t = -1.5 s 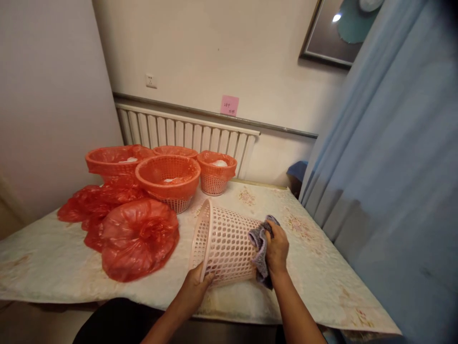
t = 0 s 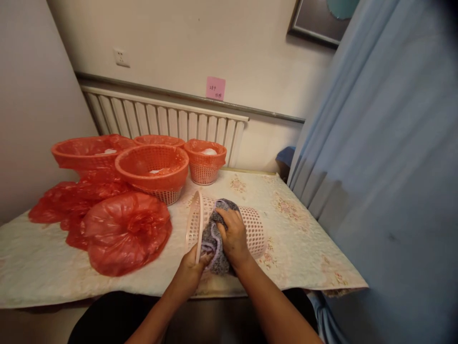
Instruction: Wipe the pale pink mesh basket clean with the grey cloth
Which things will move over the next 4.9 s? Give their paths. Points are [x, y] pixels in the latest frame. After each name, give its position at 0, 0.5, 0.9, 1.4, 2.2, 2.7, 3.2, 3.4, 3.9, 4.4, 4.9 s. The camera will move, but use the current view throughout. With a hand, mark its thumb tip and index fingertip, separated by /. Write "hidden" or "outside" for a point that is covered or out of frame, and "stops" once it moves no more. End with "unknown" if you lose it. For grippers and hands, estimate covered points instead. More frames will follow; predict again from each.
grey cloth: [218, 234] [260, 241] [213, 253] [216, 233] [259, 236] [257, 239] [256, 239] [256, 239] [256, 240] [256, 241] [212, 256]
left hand: [212, 252]/[214, 241] [209, 254]/[212, 245] [212, 261]/[216, 255] [208, 262]/[209, 255] [211, 264]/[211, 257] [209, 241]/[208, 242] [208, 243]/[207, 242] [208, 243]/[206, 242] [207, 244]/[205, 242] [207, 249]/[206, 243] [208, 258]/[209, 250]
right hand: [220, 222]/[215, 210] [268, 229]/[267, 220] [217, 245]/[212, 231] [214, 219]/[210, 206] [264, 221]/[262, 212] [262, 224]/[260, 216] [263, 225]/[260, 216] [263, 225]/[261, 216] [263, 227]/[261, 218] [263, 228]/[261, 219] [215, 247]/[212, 233]

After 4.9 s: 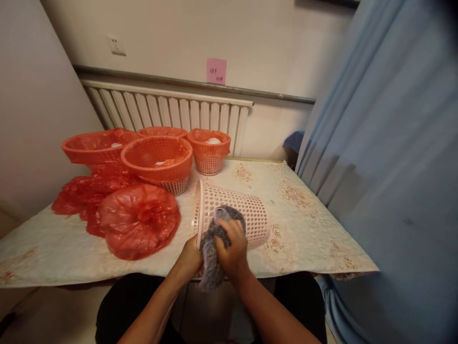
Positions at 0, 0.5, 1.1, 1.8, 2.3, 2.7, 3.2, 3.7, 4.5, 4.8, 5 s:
grey cloth: [218, 242] [208, 223] [240, 221] [208, 240] [211, 226] [228, 223] [259, 231] [209, 238] [225, 223] [257, 219] [261, 225]
left hand: [214, 244]/[215, 237] [213, 253]/[212, 247] [212, 250]/[212, 243] unknown
right hand: [221, 234]/[217, 221] [197, 199]/[195, 192] [237, 204]/[235, 196] [205, 228]/[204, 215] [204, 205]/[202, 196] [221, 206]/[218, 198] [264, 217]/[263, 209] [202, 220]/[199, 209] [222, 205]/[218, 197] [260, 201]/[257, 195] [266, 213]/[265, 205]

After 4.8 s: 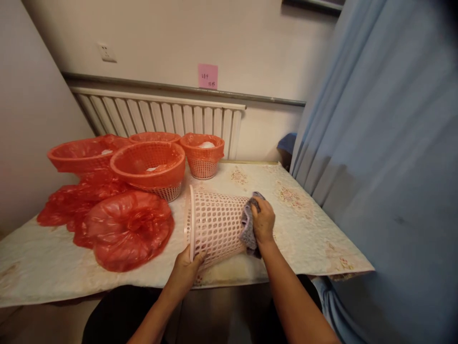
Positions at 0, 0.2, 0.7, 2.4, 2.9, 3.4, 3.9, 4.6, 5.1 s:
grey cloth: [250, 224] [254, 230] [200, 242] [197, 245] [248, 229] [229, 252] [196, 245] [231, 234] [240, 244]
left hand: [206, 249]/[207, 241] [206, 250]/[207, 242] [203, 264]/[206, 263] [200, 262]/[205, 256] [202, 262]/[205, 255] [204, 261]/[208, 258] [200, 275]/[206, 276] [205, 258]/[209, 245] [205, 257]/[209, 247]
right hand: [253, 205]/[250, 199] [259, 217]/[258, 209] [197, 224]/[192, 213] [193, 222]/[189, 212] [248, 207]/[246, 201] [234, 240]/[233, 229] [192, 221]/[190, 211] [230, 214]/[227, 206] [244, 229]/[243, 220]

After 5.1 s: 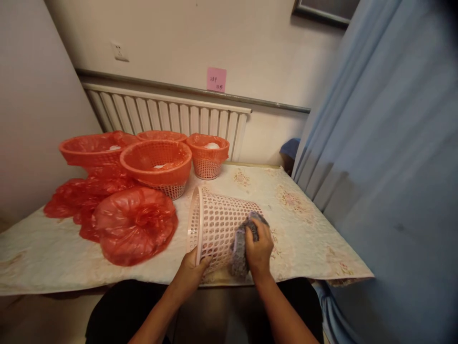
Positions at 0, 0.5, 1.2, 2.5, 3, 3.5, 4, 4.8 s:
grey cloth: [245, 243] [208, 241] [231, 233] [207, 242] [239, 225] [245, 240] [217, 239] [249, 246]
left hand: [212, 254]/[215, 245] [212, 265]/[217, 262] [210, 255]/[213, 242] unknown
right hand: [250, 228]/[249, 219] [203, 220]/[201, 210] [231, 215]/[227, 206] [205, 221]/[201, 211] [241, 206]/[238, 199] [250, 232]/[255, 221] [214, 241]/[203, 223] [257, 245]/[255, 230]

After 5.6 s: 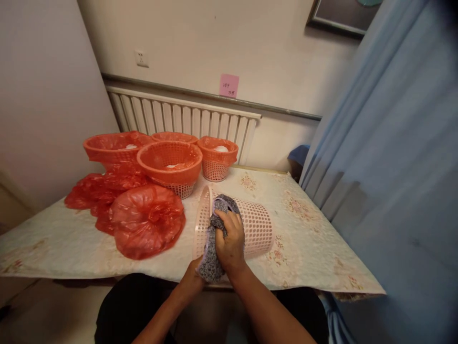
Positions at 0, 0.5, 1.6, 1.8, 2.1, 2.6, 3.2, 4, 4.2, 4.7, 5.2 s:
pale pink mesh basket: [234, 227] [234, 227] [235, 228] [235, 227] [235, 226] [235, 228] [233, 229] [235, 222] [236, 223] [233, 224] [239, 236]
grey cloth: [217, 236] [243, 231] [216, 243] [218, 245] [223, 243] [266, 239] [265, 242] [266, 235] [266, 237] [260, 256] [221, 263]
left hand: [216, 263]/[219, 265] [219, 252]/[222, 241] [212, 260]/[214, 262] [216, 258]/[218, 256] [219, 251]/[223, 241] [217, 254]/[219, 247] [218, 258]/[219, 253] [224, 254]/[224, 246] [224, 253]/[225, 246] [221, 258]/[223, 246] [225, 266]/[230, 268]
right hand: [224, 229]/[215, 212] [249, 228]/[240, 213] [222, 236]/[214, 219] [222, 240]/[213, 223] [230, 239]/[220, 222] [274, 233]/[269, 220] [272, 237]/[268, 226] [273, 229]/[268, 218] [274, 230]/[269, 219] [268, 245]/[265, 233] [227, 262]/[217, 243]

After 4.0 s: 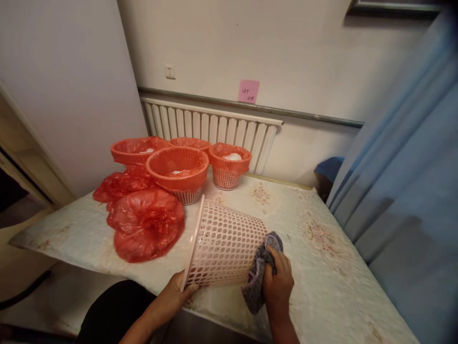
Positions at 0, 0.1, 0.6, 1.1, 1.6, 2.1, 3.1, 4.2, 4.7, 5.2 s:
pale pink mesh basket: [225, 245] [226, 247] [221, 248] [220, 268] [219, 267] [221, 264] [223, 265] [224, 259] [223, 257] [222, 256]
grey cloth: [260, 270] [261, 272] [248, 296] [185, 303] [189, 286] [212, 277] [189, 289] [219, 297] [188, 274] [189, 281]
left hand: [202, 284]/[208, 272] [202, 284]/[209, 273] [197, 289]/[205, 273] [194, 304]/[202, 308] [193, 316]/[203, 311] [196, 294]/[208, 273] [195, 296]/[206, 288] [196, 296]/[205, 289] unknown
right hand: [271, 264]/[266, 248] [272, 266]/[269, 250] [260, 285]/[260, 267] [193, 303]/[184, 276] [200, 268]/[191, 248] [222, 263]/[211, 244] [196, 277]/[188, 256] [227, 294]/[225, 272] [194, 252]/[188, 236] [198, 261]/[191, 244]

